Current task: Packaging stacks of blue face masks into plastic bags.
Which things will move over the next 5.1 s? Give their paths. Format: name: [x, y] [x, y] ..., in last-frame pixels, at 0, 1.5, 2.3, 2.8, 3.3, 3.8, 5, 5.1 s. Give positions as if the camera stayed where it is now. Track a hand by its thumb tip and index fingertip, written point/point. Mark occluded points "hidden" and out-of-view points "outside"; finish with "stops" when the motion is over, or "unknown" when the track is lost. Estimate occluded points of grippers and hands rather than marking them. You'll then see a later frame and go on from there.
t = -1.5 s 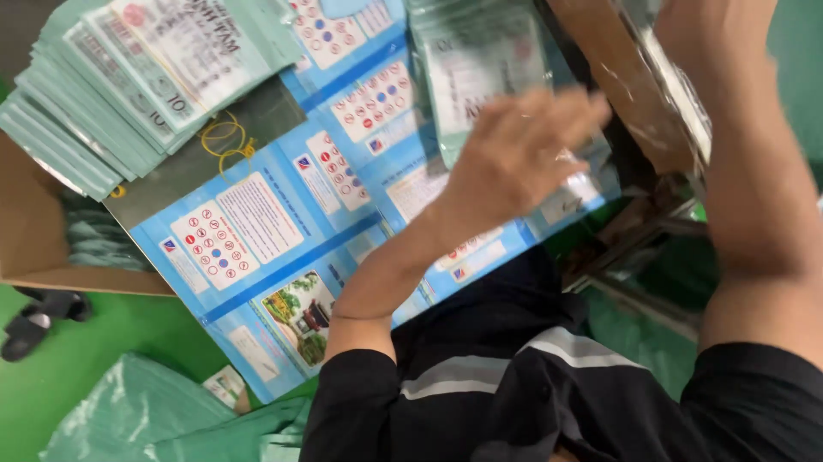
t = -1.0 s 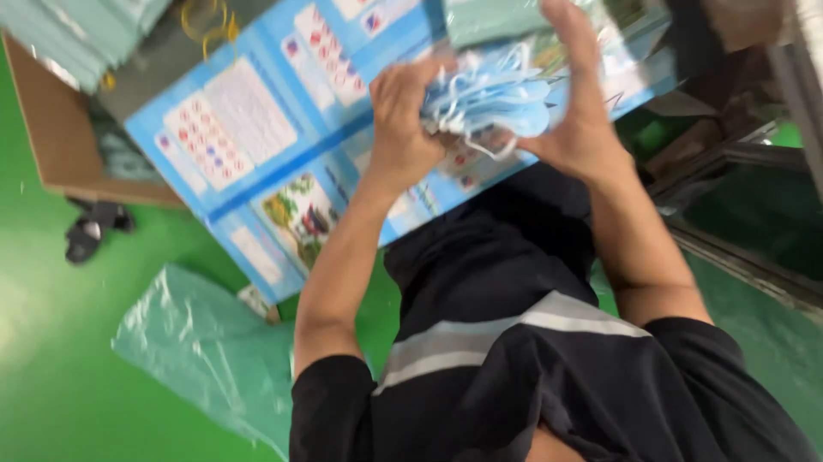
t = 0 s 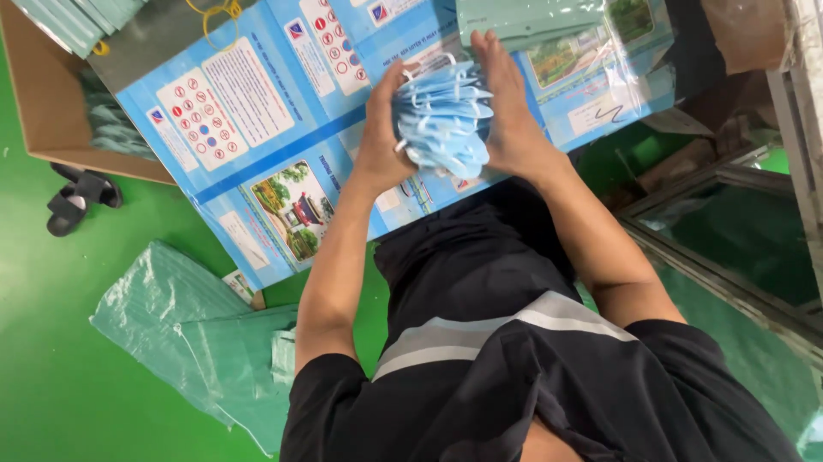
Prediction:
stack of blue face masks: [441, 118] [465, 128] [419, 81] [425, 81] [426, 82] [339, 81] [465, 102] [475, 103]
green and clear printed plastic bag: [530, 19] [530, 19] [530, 19] [530, 19] [530, 19] [506, 23] [464, 23] [466, 38]
left hand: [454, 161]/[401, 71] [449, 149]/[380, 79] [386, 82]/[411, 68] [387, 86]/[415, 71] [387, 83]/[420, 70] [323, 106]/[334, 79] [448, 80]/[441, 67] [444, 99]/[442, 87]
right hand: [439, 152]/[490, 48] [462, 147]/[477, 91] [446, 148]/[464, 47] [467, 115]/[451, 61] [476, 107]/[452, 79] [554, 24]/[553, 11] [491, 83]/[490, 77] [519, 61]/[555, 22]

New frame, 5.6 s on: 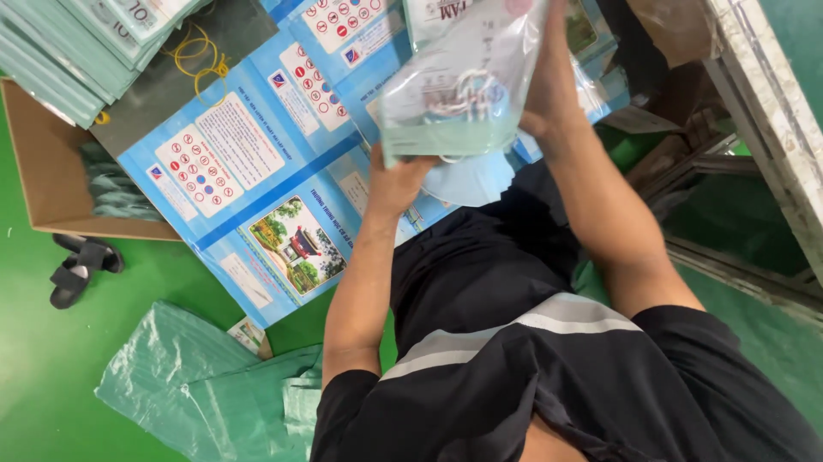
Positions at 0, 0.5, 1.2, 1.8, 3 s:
stack of blue face masks: [468, 144] [453, 119] [471, 114] [497, 97] [479, 214]
green and clear printed plastic bag: [463, 83] [491, 42] [532, 46] [512, 83] [479, 207]
left hand: [439, 149]/[437, 129] [443, 141]/[440, 125] [447, 146]/[441, 107] [414, 135]/[431, 107] [469, 206]/[469, 197]
right hand: [542, 3]/[489, 6] [492, 72]/[493, 36] [492, 112]/[491, 69] [453, 164]/[453, 138] [495, 198]/[497, 190]

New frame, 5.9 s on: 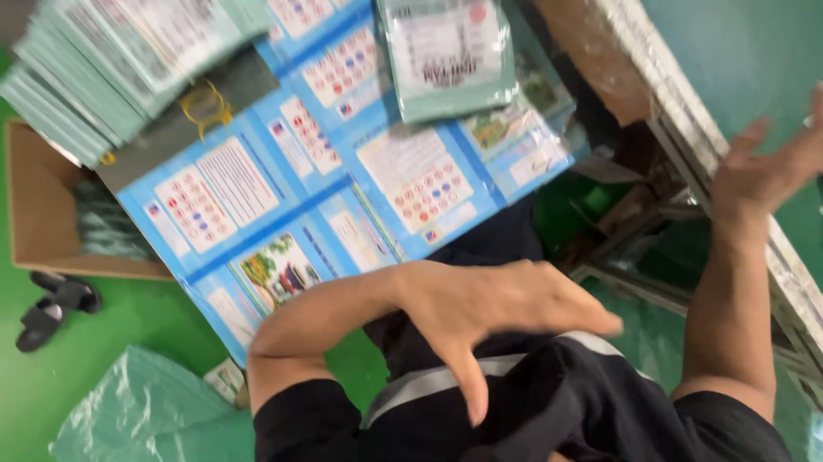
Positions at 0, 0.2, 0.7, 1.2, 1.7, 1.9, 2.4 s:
left hand: [485, 443]/[607, 361] [541, 461]/[618, 438] [536, 377]/[608, 366] [515, 270]/[509, 262] outside [511, 461]/outside [574, 207]/[600, 197]
right hand: [748, 132]/[795, 88] [694, 79]/[714, 36] [644, 87]/[659, 48] [647, 89]/[661, 51] [644, 81]/[666, 45] [645, 86]/[665, 47] outside

